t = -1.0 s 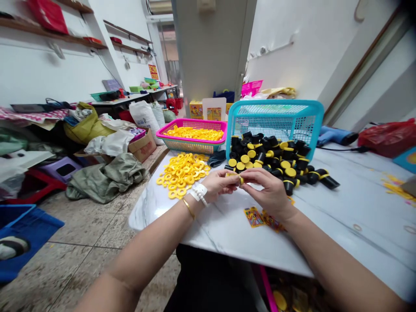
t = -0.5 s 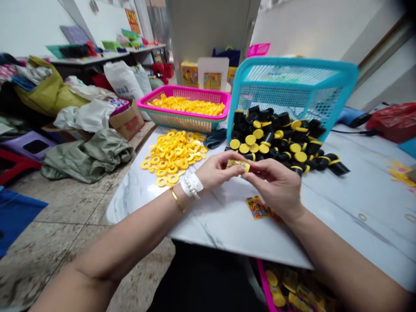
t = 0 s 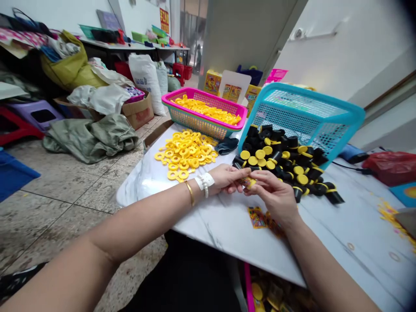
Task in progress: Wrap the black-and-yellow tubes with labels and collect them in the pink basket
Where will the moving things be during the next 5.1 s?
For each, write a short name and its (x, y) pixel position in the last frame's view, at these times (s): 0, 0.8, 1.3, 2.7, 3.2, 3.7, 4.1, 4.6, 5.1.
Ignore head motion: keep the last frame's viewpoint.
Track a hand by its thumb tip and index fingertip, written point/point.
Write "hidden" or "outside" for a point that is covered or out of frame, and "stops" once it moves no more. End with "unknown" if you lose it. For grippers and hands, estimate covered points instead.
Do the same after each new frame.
yellow printed label sleeve: (257, 218) (257, 218) (257, 218) (257, 218) (259, 217) (259, 187) (263, 177) (255, 174) (244, 157)
left hand: (254, 166)/(248, 184) (259, 170)/(249, 186) (257, 172)/(249, 186) (255, 191)/(251, 192) (261, 218)/(256, 209) (257, 187)/(257, 189) (251, 166)/(247, 174) (257, 172)/(251, 175) (247, 159)/(240, 161)
right hand: (251, 186)/(252, 176) (252, 191)/(253, 186) (253, 186)/(251, 180) (272, 201)/(267, 193) (281, 199)/(278, 197) (266, 185)/(259, 191) (265, 166)/(258, 176) (258, 171)/(249, 180) (254, 158)/(244, 166)

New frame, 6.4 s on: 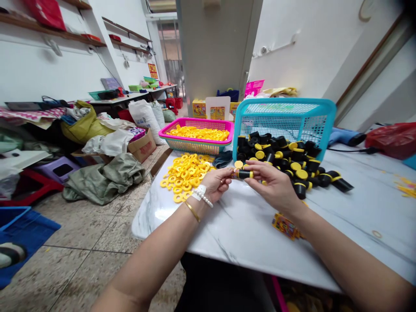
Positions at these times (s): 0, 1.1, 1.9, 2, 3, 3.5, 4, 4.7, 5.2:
yellow printed label sleeve: (235, 174) (237, 177) (240, 177) (239, 178) (298, 260) outside hidden hidden hidden
black tube with yellow cap: (245, 174) (241, 177) (241, 177) (240, 179) (297, 260) outside hidden hidden hidden
yellow printed label sleeve: hidden hidden hidden hidden (281, 223) (283, 220) (255, 195) (271, 249) outside
left hand: (233, 169)/(234, 172) (243, 172)/(242, 176) (246, 180)/(241, 175) (246, 180)/(242, 176) (246, 171)/(242, 181) (255, 194)/(248, 197) (260, 194)/(253, 199) unknown
right hand: (247, 179)/(244, 169) (246, 183)/(244, 175) (243, 182)/(245, 178) (244, 181)/(244, 179) (299, 255)/(288, 251) (293, 228)/(283, 221) (263, 201)/(258, 194) outside (306, 311)/(290, 284)

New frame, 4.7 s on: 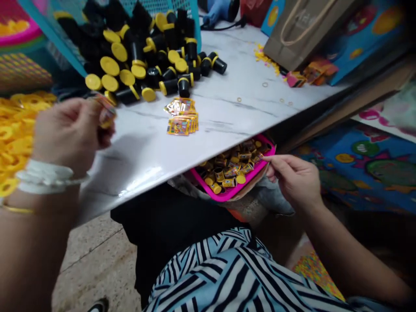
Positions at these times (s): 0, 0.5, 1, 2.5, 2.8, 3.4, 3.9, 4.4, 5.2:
yellow printed label sleeve: (144, 171) (173, 210) (135, 241) (129, 241) (115, 252) (100, 182) (78, 109) (81, 108) (70, 110)
black tube with yellow cap: hidden hidden hidden hidden hidden hidden (67, 77) (81, 95) (75, 107)
right hand: (270, 161)/(263, 161) (171, 200)/(172, 186) (135, 242)/(148, 239) (140, 239)/(141, 244) (131, 232)/(128, 239) (126, 105)/(134, 94) (71, 81)/(73, 72) (83, 100)/(78, 87) (86, 118)/(75, 95)

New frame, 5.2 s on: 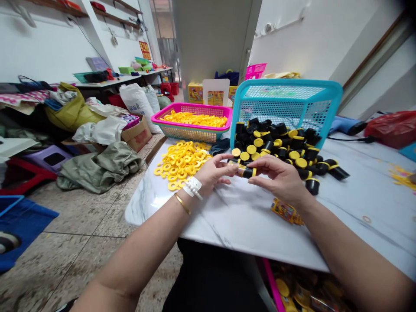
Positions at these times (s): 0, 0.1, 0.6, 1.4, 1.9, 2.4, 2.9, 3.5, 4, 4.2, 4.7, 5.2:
yellow printed label sleeve: (237, 168) (234, 172) (236, 173) (232, 178) (233, 174) (243, 176) (242, 181) hidden hidden hidden hidden hidden
black tube with yellow cap: (246, 172) (245, 173) (238, 173) (234, 177) (231, 176) (236, 179) (239, 182) (334, 300) (319, 291) stops
yellow printed label sleeve: hidden hidden hidden hidden hidden hidden hidden (286, 210) (281, 206) (257, 184) (246, 188) (254, 176)
left hand: (240, 167)/(235, 161) (245, 174)/(240, 168) (244, 173)/(240, 172) (244, 176)/(239, 175) (241, 169)/(239, 169) (240, 166)/(237, 177) (240, 164)/(235, 187) (253, 179)/(248, 185) (251, 185)/(247, 189) (256, 180)/(251, 187) (250, 182)/(240, 191) (243, 167)/(240, 181)
right hand: (248, 180)/(250, 167) (247, 181)/(248, 164) (243, 179)/(242, 172) (242, 184)/(241, 177) (242, 178)/(241, 170) (246, 182)/(242, 170) (244, 182)/(240, 179) (367, 311)/(353, 302) (280, 203)/(276, 204) (265, 186)/(262, 185) (245, 175)/(246, 184) (256, 167)/(257, 182)

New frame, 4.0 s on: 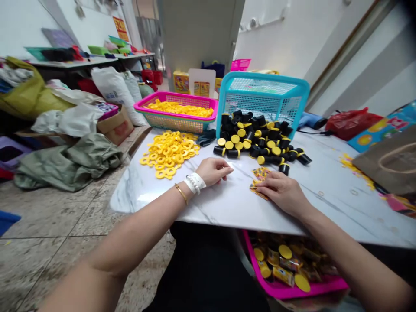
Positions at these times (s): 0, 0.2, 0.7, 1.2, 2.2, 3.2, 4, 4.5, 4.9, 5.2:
yellow printed label sleeve: (257, 187) (237, 168) (228, 172) (235, 161) (226, 163) (225, 165) (219, 157) (223, 161) (229, 160) (222, 163)
black tube with yellow cap: (284, 169) (284, 169) (284, 169) (284, 169) (284, 169) (290, 176) (232, 155) (235, 161) (233, 160) (224, 164)
left hand: (232, 170)/(229, 175) (236, 164)/(232, 172) (231, 167)/(223, 176) (225, 153)/(223, 167) (229, 159)/(223, 163) (227, 161)/(227, 164) (219, 153)/(220, 154) (224, 153)/(222, 160) (226, 156)/(225, 156) (230, 163)/(228, 162)
right hand: (256, 185)/(253, 186) (244, 170)/(241, 169) (227, 161)/(228, 170) (237, 154)/(238, 167) (229, 160)/(229, 167) (287, 173)/(289, 166) (231, 157)/(235, 151) (230, 164)/(238, 158) (231, 168)/(237, 156) (228, 170)/(226, 160)

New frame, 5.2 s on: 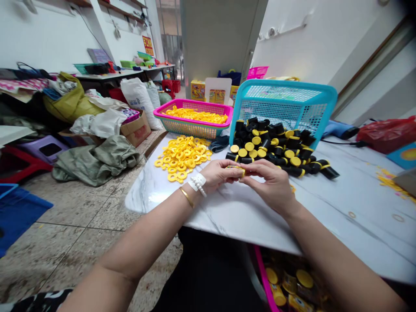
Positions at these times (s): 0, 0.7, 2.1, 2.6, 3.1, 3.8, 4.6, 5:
yellow printed label sleeve: hidden hidden hidden hidden hidden (274, 190) (245, 150) (246, 157)
left hand: (245, 172)/(243, 170) (244, 172)/(242, 167) (247, 178)/(243, 181) (248, 179)/(241, 179) (253, 182)/(239, 182) (235, 166)/(234, 150) (244, 170)/(243, 164) (244, 157)/(240, 163)
right hand: (243, 178)/(241, 168) (240, 176)/(241, 169) outside/(328, 282) (295, 257)/(296, 241) (288, 266)/(283, 245) (270, 183)/(265, 179) (250, 155)/(249, 148) (243, 163)/(250, 152)

